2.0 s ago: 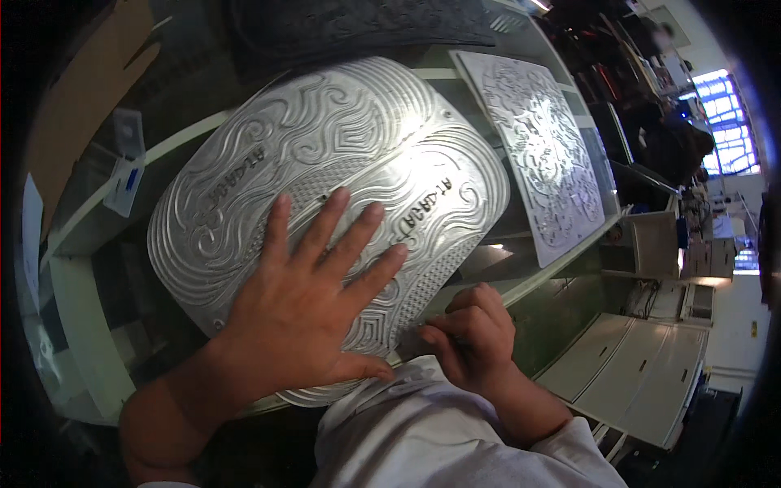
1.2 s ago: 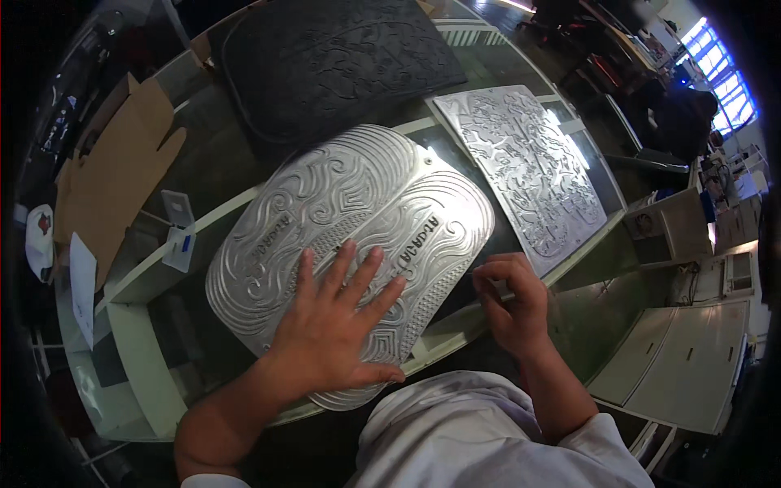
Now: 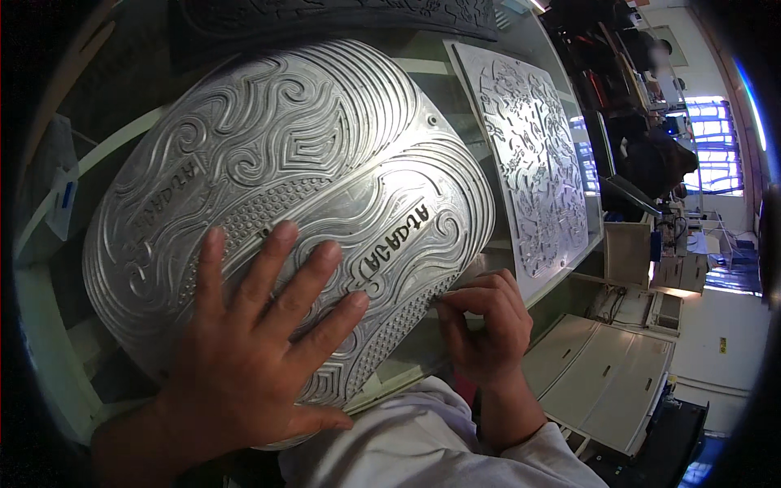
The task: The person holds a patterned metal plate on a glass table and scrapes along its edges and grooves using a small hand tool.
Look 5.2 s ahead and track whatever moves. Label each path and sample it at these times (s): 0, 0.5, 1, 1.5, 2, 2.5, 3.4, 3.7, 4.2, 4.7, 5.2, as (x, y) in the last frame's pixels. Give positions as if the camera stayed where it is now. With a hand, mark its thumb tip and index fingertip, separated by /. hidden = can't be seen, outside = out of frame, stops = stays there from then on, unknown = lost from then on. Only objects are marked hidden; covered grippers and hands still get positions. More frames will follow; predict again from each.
small thin metal scraping tool: (434, 298) (435, 300) (435, 298) (434, 298) (434, 297) (432, 297) (432, 293) (433, 288) (431, 290) (423, 287) (496, 252)
right hand: (438, 303)/(448, 296) (437, 310)/(447, 298) (437, 305)/(450, 306) (432, 307)/(448, 303) (433, 306)/(450, 306) (431, 309)/(449, 307) (429, 306)/(446, 308) (429, 302)/(445, 304) (429, 306)/(447, 308) (430, 297)/(443, 301) (501, 260)/(504, 250)

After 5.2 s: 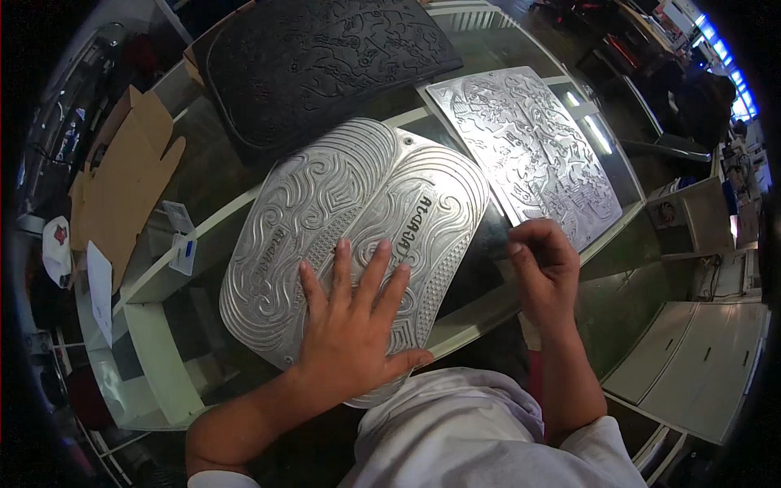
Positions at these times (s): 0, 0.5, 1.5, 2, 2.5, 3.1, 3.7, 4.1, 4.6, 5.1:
swirl-patterned metal sole plate: (345, 249) (371, 236) stops
small thin metal scraping tool: (506, 238) (480, 263) (475, 260) stops
left hand: (430, 354)/(398, 272) (447, 307)/(477, 210) (447, 309)/(462, 188) (439, 300)/(457, 185) stops
right hand: (513, 244)/(514, 235) (487, 285)/(486, 263) (484, 272)/(480, 254) stops

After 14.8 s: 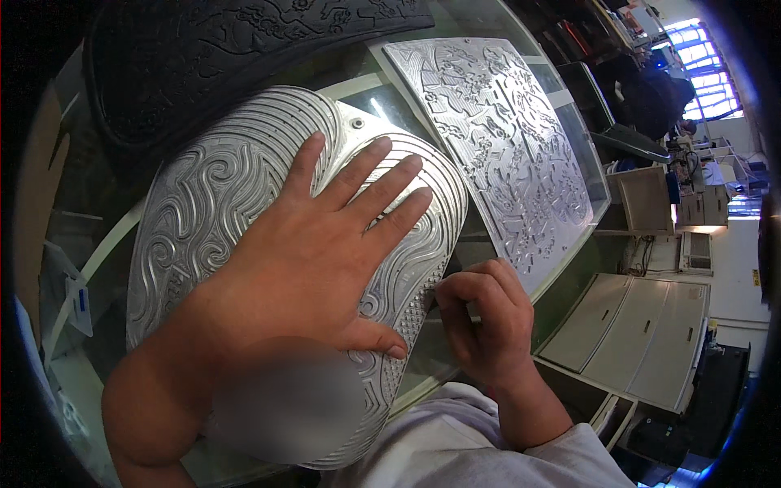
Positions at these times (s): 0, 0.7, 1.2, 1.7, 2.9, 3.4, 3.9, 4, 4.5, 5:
small thin metal scraping tool: (433, 288) (430, 288) (452, 274) (452, 276) (454, 277) (447, 273) stops
right hand: (444, 299)/(445, 285) (442, 300)/(444, 287) (464, 287)/(473, 273) (459, 290)/(468, 277) (459, 283)/(465, 272) (455, 283)/(459, 270) stops

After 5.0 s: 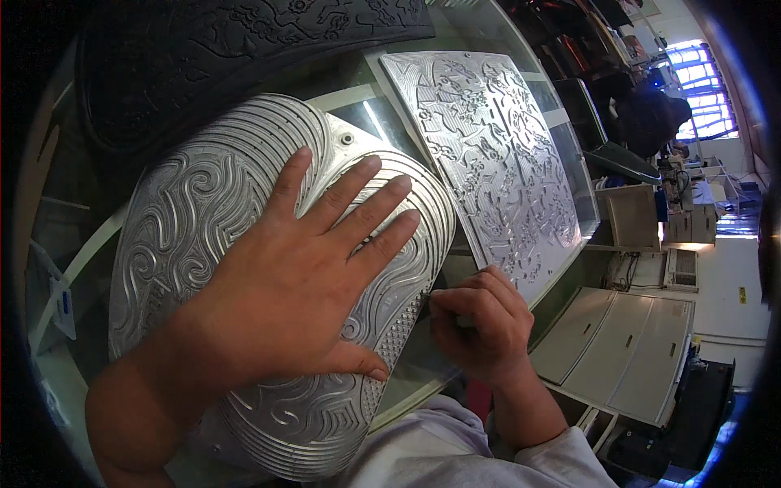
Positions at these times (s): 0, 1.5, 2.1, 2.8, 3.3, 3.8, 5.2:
small thin metal scraping tool: (428, 294) (429, 294) (431, 297) (432, 295) (460, 291) (428, 296) (428, 292)
right hand: (437, 304)/(442, 294) (441, 309)/(442, 296) (447, 316)/(436, 292) (449, 313)/(438, 292) (465, 305)/(470, 288) (443, 306)/(443, 296) (439, 303)/(440, 292)

